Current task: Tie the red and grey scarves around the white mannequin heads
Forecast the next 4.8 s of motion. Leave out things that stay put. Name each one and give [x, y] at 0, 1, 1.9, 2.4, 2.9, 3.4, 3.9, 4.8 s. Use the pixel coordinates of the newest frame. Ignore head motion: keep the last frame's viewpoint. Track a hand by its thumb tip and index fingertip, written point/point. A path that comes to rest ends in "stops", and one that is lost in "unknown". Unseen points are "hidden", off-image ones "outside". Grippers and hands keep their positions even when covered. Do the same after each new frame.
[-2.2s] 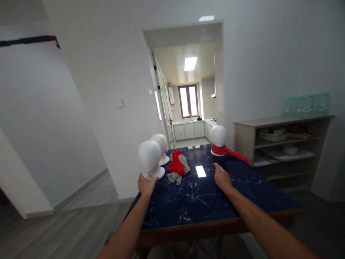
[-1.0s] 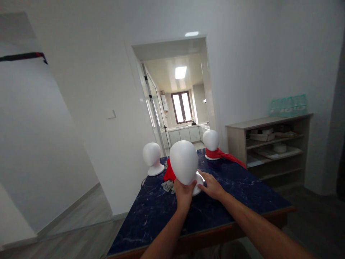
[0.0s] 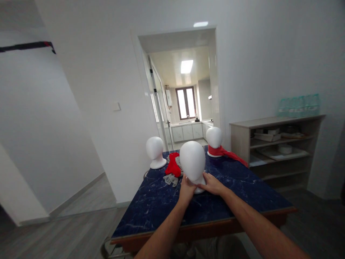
red scarf: [173, 166] [173, 163] [186, 157] [205, 148] [214, 133] [209, 177] [204, 187] [198, 183]
left hand: [195, 185]/[190, 173] [167, 163]/[168, 162] [168, 133]/[173, 136] [153, 120]/[160, 117] [156, 131]/[164, 130] [159, 169]/[164, 163] [203, 191]/[205, 186] [204, 190]/[203, 183]
right hand: [199, 184]/[197, 175] [207, 170]/[208, 174] [167, 185]/[176, 159] [215, 156]/[215, 159] [217, 132]/[217, 135] [203, 168]/[206, 168] [202, 173]/[204, 176] [196, 187]/[195, 184]

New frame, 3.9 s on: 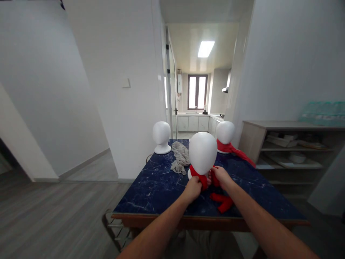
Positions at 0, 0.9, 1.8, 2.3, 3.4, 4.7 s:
red scarf: [209, 181] [204, 177] [202, 180] [205, 181] [221, 182] [235, 160]
left hand: [208, 186]/[210, 180] [209, 185]/[209, 177] [202, 177]/[199, 175] [202, 177]/[200, 175] [199, 187]/[194, 165] [198, 186]/[194, 166]
right hand: [208, 167]/[210, 170] [202, 180]/[200, 177] [211, 181]/[205, 179] [209, 189]/[205, 187] [235, 191]/[233, 186] [200, 166]/[205, 160]

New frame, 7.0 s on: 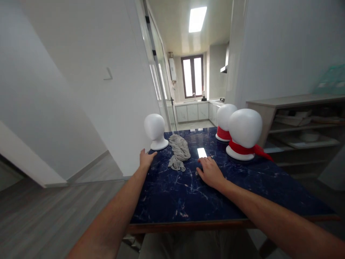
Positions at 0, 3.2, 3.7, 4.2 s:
grey scarf: [178, 151] [178, 151] [175, 145] hidden
left hand: [156, 152]/[145, 149] [175, 174]/[168, 163] [185, 159]/[185, 159] unknown
right hand: [197, 167]/[198, 163] [216, 162]/[213, 161] stops

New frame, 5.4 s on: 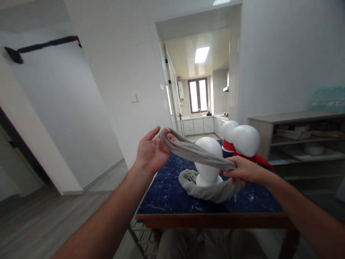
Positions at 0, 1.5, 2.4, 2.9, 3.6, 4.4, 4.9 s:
grey scarf: [208, 160] [223, 194] [222, 194] [220, 195] [219, 191] [217, 194] [214, 195]
left hand: [160, 128]/[165, 128] [178, 177]/[181, 172] [223, 195]/[225, 190] [219, 186]/[218, 183] [222, 188]/[223, 184] [213, 186]/[210, 181] [213, 184]/[209, 180]
right hand: [223, 175]/[220, 173] [223, 174]/[223, 171] [223, 175]/[221, 171] [222, 178]/[224, 176] [214, 191]/[213, 182] [225, 185]/[221, 182] [223, 192]/[215, 188]

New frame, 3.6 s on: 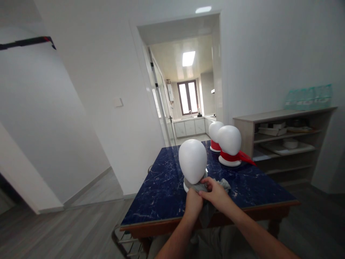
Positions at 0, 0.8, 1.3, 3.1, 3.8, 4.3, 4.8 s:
grey scarf: [204, 193] [203, 196] [199, 197] [219, 199] [230, 183] [222, 182] [232, 183]
left hand: [208, 189]/[209, 185] [199, 188]/[197, 183] [199, 186]/[196, 182] [194, 187]/[195, 185] unknown
right hand: [201, 192]/[200, 184] [211, 185]/[207, 183] [209, 193]/[201, 189] [268, 205]/[257, 199] [254, 173]/[250, 173] [239, 171]/[236, 166] [194, 185]/[198, 172]

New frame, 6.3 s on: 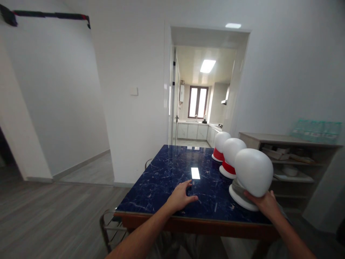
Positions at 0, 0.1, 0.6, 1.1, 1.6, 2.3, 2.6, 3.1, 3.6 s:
left hand: [197, 199]/[192, 180] [197, 199]/[192, 181] [187, 185]/[188, 181] [162, 177]/[160, 173] stops
right hand: [246, 192]/[251, 185] [249, 196]/[256, 187] [208, 192]/[206, 187] [206, 182]/[210, 176] [206, 182]/[209, 180] stops

